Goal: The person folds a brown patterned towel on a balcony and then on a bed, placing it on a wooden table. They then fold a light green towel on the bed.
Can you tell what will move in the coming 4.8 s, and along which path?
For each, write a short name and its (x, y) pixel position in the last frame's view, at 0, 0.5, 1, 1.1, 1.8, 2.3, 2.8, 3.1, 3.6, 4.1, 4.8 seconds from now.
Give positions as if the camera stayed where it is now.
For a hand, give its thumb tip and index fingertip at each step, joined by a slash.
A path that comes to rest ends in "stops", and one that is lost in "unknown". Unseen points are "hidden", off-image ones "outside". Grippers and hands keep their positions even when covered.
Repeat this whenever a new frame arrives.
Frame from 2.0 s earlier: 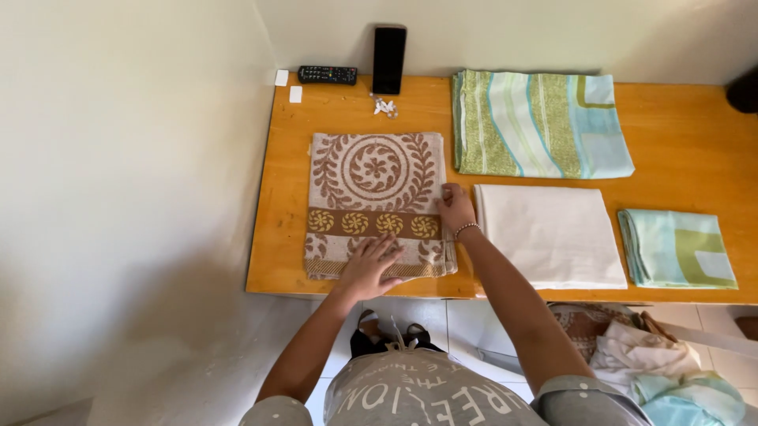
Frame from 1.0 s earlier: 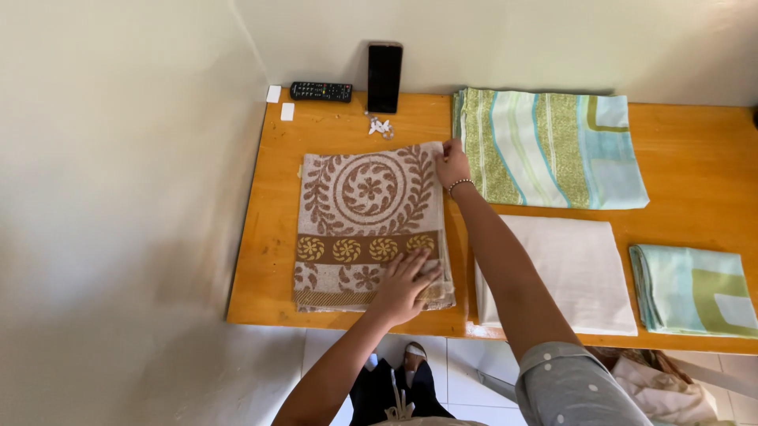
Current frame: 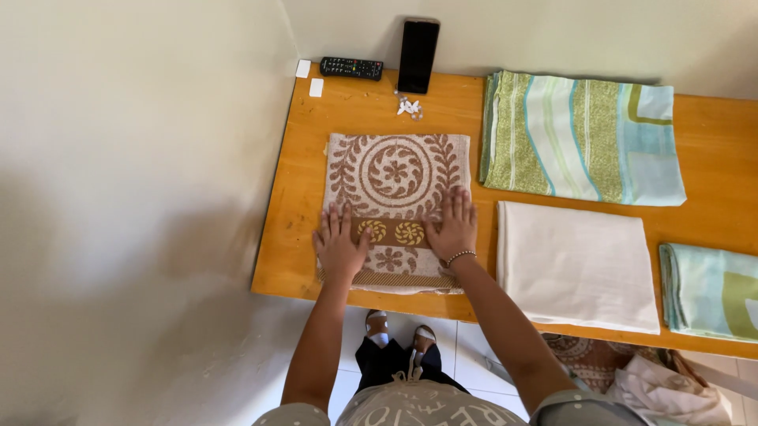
left hand: (369, 232)/(348, 206) (382, 204)/(372, 175) (379, 198)/(365, 173) (377, 217)/(365, 193) (393, 291)/(381, 262) outside/(557, 400) outside outside outside outside outside
right hand: (420, 217)/(444, 188) (420, 193)/(437, 169) (435, 191)/(458, 170) (402, 224)/(422, 198) (436, 302)/(456, 273) outside outside outside outside outside outside

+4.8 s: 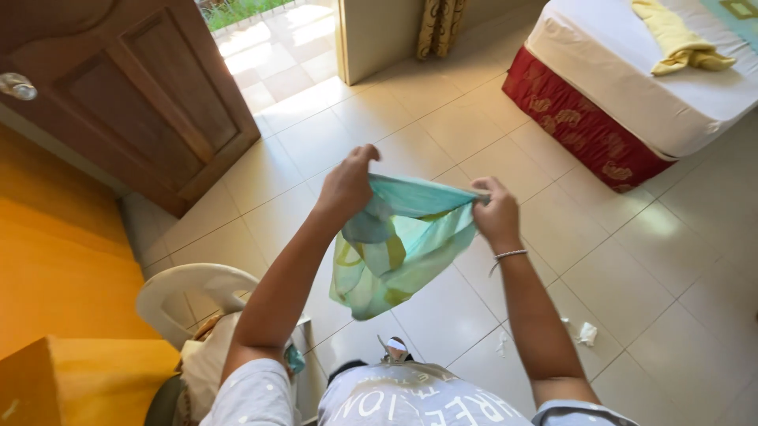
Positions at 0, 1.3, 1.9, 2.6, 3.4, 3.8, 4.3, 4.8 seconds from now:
light green towel with square pattern: (397, 243) (549, 125) (598, 102) (729, 138) (720, 126) outside outside outside
left hand: (367, 185)/(382, 167) (503, 57)/(508, 59) (573, 17)/(579, 5) (757, 64)/outside outside outside outside outside
right hand: (475, 192)/(476, 182) (674, 100)/(687, 104) (732, 108)/(735, 102) outside (736, 170)/(738, 185) outside outside outside

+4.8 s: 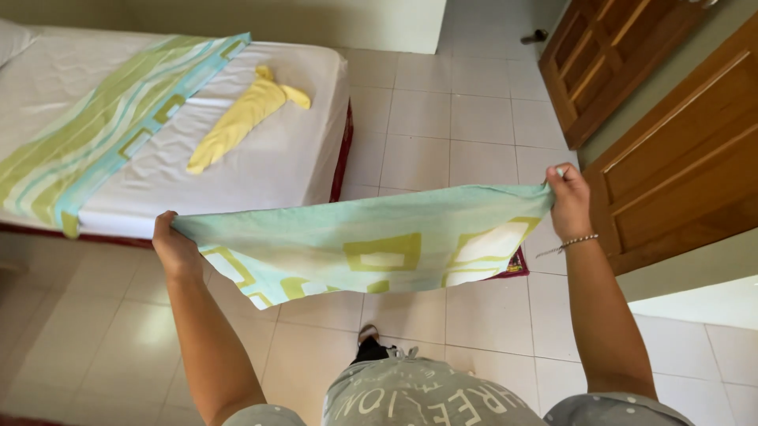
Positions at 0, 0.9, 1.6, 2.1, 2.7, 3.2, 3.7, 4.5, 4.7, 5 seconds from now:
light green towel with square pattern: (367, 243) (429, 94) (446, 28) outside outside outside outside outside outside (579, 7)
left hand: (165, 217)/(175, 213) (277, 61)/(288, 65) outside outside outside outside outside outside outside outside
right hand: (551, 170)/(550, 177) (618, 88)/(603, 93) outside outside outside outside outside (551, 37)/(554, 41) (559, 19)/(563, 24) (550, 32)/(554, 38)

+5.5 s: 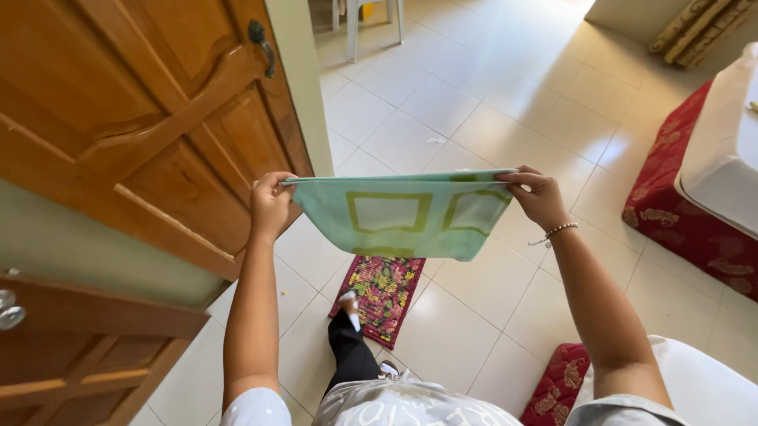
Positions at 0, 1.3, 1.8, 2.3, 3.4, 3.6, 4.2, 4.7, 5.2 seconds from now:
light green towel with square pattern: (400, 214) (424, 94) (475, 39) (515, 18) outside (648, 6) (722, 95) outside outside
left hand: (294, 182)/(295, 179) (437, 59)/(438, 51) (484, 12)/(484, 8) outside outside outside (752, 48)/(754, 55) outside outside
right hand: (507, 187)/(498, 178) (440, 70)/(445, 65) (483, 26)/(488, 18) (529, 3)/outside (645, 20)/(652, 16) (703, 31)/(709, 20) (757, 134)/outside outside outside

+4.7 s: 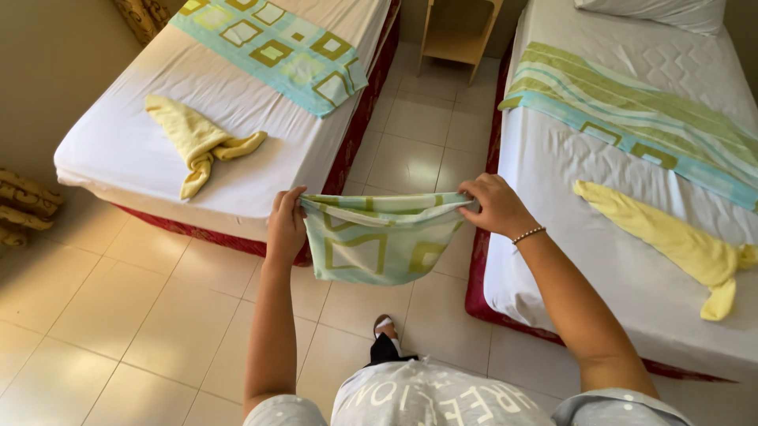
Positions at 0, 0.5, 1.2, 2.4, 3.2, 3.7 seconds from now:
light green towel with square pattern: (381, 237) (372, 123) (338, 60) (305, 63) (299, 64) (296, 81)
left hand: (295, 201)/(304, 189) (297, 115)/(302, 107) (281, 40)/(280, 36) (297, 107)/(296, 103) (253, 75)/(251, 69) (258, 93)/(253, 88)
right hand: (458, 207)/(462, 196) (446, 104)/(448, 101) (384, 24)/(383, 25) (361, 61)/(359, 60) (322, 49)/(322, 48) (306, 67)/(307, 64)

